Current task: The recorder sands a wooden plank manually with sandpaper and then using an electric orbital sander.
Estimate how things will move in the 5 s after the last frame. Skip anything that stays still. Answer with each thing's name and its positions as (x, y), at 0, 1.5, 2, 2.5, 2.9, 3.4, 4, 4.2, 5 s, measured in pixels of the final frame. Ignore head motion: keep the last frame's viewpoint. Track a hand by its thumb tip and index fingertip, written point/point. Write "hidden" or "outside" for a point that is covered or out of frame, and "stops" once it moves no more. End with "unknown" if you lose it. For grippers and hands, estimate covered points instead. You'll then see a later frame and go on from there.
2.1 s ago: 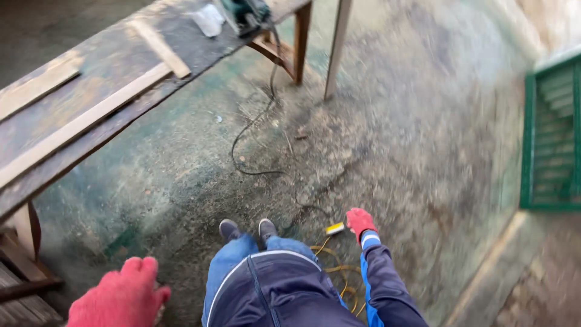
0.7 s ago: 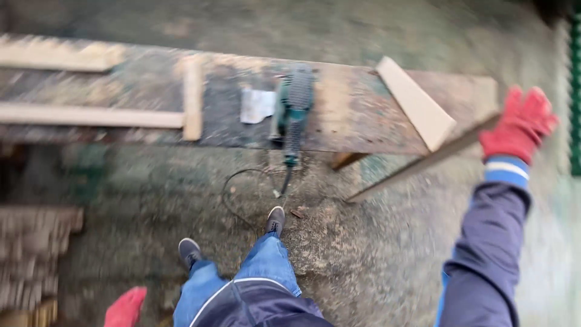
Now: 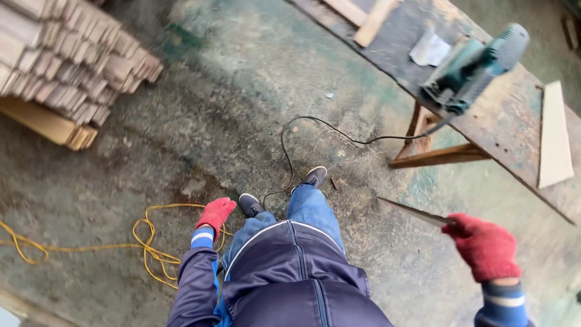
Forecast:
long pale wooden plank: (425, 216) outside outside (201, 2) outside (299, 40) stops
teal electric orbital sander: (474, 71) (474, 71) (474, 71) (474, 71) (474, 71) (465, 94) hidden hidden outside
left hand: (234, 206)/(229, 203) outside outside outside outside outside (276, 21)/(274, 10) (276, 15)/(279, 16) outside

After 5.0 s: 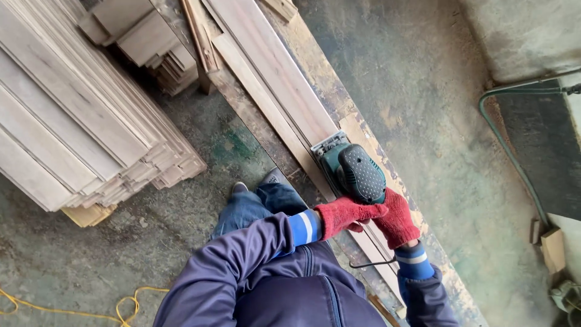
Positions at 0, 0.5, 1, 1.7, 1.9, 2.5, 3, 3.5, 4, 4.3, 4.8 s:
teal electric orbital sander: (352, 169) (347, 143) (320, 106) (267, 23) outside (246, 5) (300, 87) (368, 190) (361, 186) (334, 155) (279, 96)
left hand: (388, 213)/(377, 209) (387, 178)/(381, 184) (364, 151)/(362, 155) (317, 77)/(315, 83) (299, 55)/(297, 63) (298, 56)/(298, 69) (340, 125)/(337, 129) (400, 222)/(394, 221) (393, 218)/(388, 222) (371, 183)/(367, 187) (323, 122)/(321, 131)
right hand: (370, 204)/(371, 200) (368, 184)/(369, 186) (341, 151)/(346, 153) (300, 78)/(308, 83) (283, 60)/(293, 64) (286, 66)/(290, 69) (325, 130)/(331, 131) (385, 219)/(385, 223) (378, 217)/(381, 219) (358, 185)/(362, 186) (316, 130)/(322, 130)

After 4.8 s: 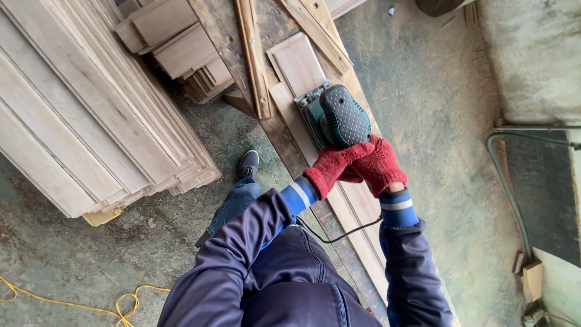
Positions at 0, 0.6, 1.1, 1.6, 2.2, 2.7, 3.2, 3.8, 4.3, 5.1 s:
teal electric orbital sander: (336, 116) (317, 39) (351, 112) (391, 196) (392, 227) (376, 189) (385, 197) (372, 180) (395, 239) (366, 177)
left hand: (369, 147)/(361, 153) (351, 68)/(344, 87) (381, 144)/(372, 153) (419, 237)/(404, 237) (421, 271)/(405, 269) (408, 226)/(396, 230) (408, 238)/(394, 241) (403, 217)/(388, 220) (431, 285)/(404, 284) (401, 213)/(387, 217)
right hand: (354, 150)/(357, 149) (336, 77)/(336, 82) (366, 146)/(365, 147) (402, 229)/(399, 232) (404, 263)/(401, 264) (392, 220)/(388, 221) (391, 231)/(394, 229) (384, 212)/(382, 209) (403, 277)/(404, 271) (380, 211)/(379, 206)

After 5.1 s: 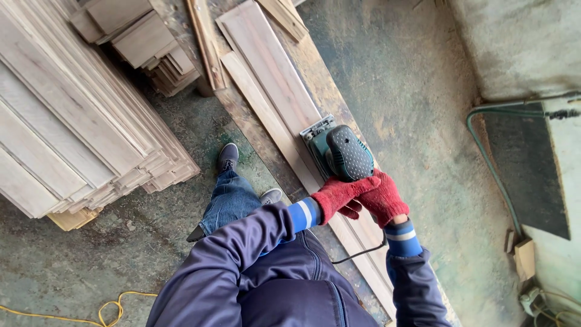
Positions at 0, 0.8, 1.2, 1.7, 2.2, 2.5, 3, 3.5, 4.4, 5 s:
teal electric orbital sander: (340, 151) (278, 55) (272, 44) (315, 124) (369, 227) (390, 249) (372, 229) (332, 181) (340, 188) (383, 264)
left hand: (375, 181)/(365, 189) (313, 78)/(306, 102) (305, 69)/(298, 91) (345, 154)/(338, 167) (399, 262)/(385, 269) (415, 292)/(394, 294) (400, 268)/(387, 271) (368, 211)/(354, 209) (374, 220)/(363, 222) (414, 302)/(394, 306)
right hand: (357, 184)/(357, 180) (304, 84)/(303, 88) (295, 80)/(298, 81) (334, 154)/(335, 153) (381, 254)/(381, 257) (391, 283)/(398, 287) (379, 263)/(382, 264) (352, 209)/(348, 202) (357, 221)/(358, 212) (392, 287)/(393, 296)

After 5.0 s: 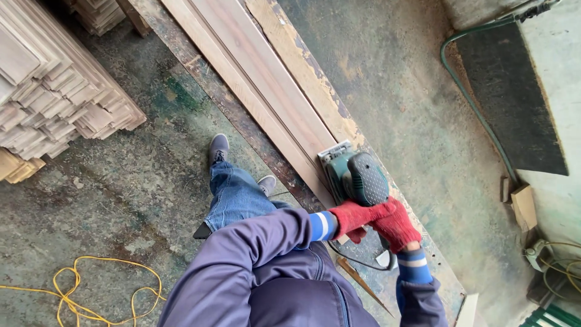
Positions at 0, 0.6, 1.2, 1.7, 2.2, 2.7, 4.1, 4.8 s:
teal electric orbital sander: (358, 176) (338, 155) (290, 95) (301, 112) (345, 166) (354, 166) (372, 218) (317, 156)
left hand: (392, 205)/(376, 220) (374, 184)/(361, 197) (327, 114)/(316, 133) (340, 136)/(326, 159) (375, 202)/(350, 201) (386, 196)/(355, 205) (316, 198)/(313, 197) (275, 185)/(276, 186)
right hand: (370, 198)/(373, 209) (357, 179)/(360, 180) (310, 126)/(319, 126) (312, 144)/(318, 141) (364, 197)/(365, 194) (371, 196)/(367, 194) (372, 247)/(384, 245) (320, 188)/(331, 186)

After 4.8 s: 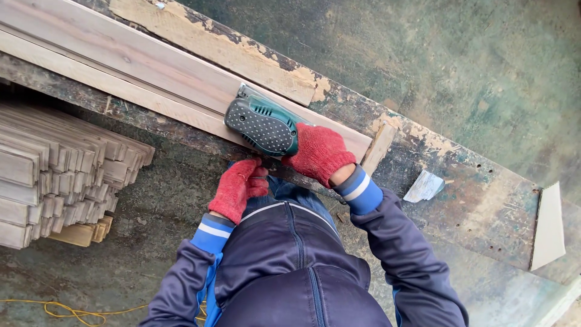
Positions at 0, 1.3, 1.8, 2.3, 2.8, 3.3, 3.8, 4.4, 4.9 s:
teal electric orbital sander: (263, 123) (337, 135) (271, 103) (202, 103) (262, 112) (372, 143) (353, 149) (269, 115) (375, 139)
left hand: (253, 164)/(258, 162) (235, 166)/(237, 163) (226, 167)/(229, 164) (204, 170)/(211, 167) (220, 168)/(222, 164) (238, 172)/(239, 168) (233, 171)/(234, 168) (220, 173)/(219, 172) (244, 172)/(245, 169)
right hand: (280, 155)/(298, 143) (343, 166)/(366, 155) (286, 138)/(304, 121) (233, 131)/(241, 125) (286, 144)/(291, 136) (370, 181)/(387, 169) (359, 183)/(376, 167) (284, 151)/(300, 129) (374, 173)/(392, 176)

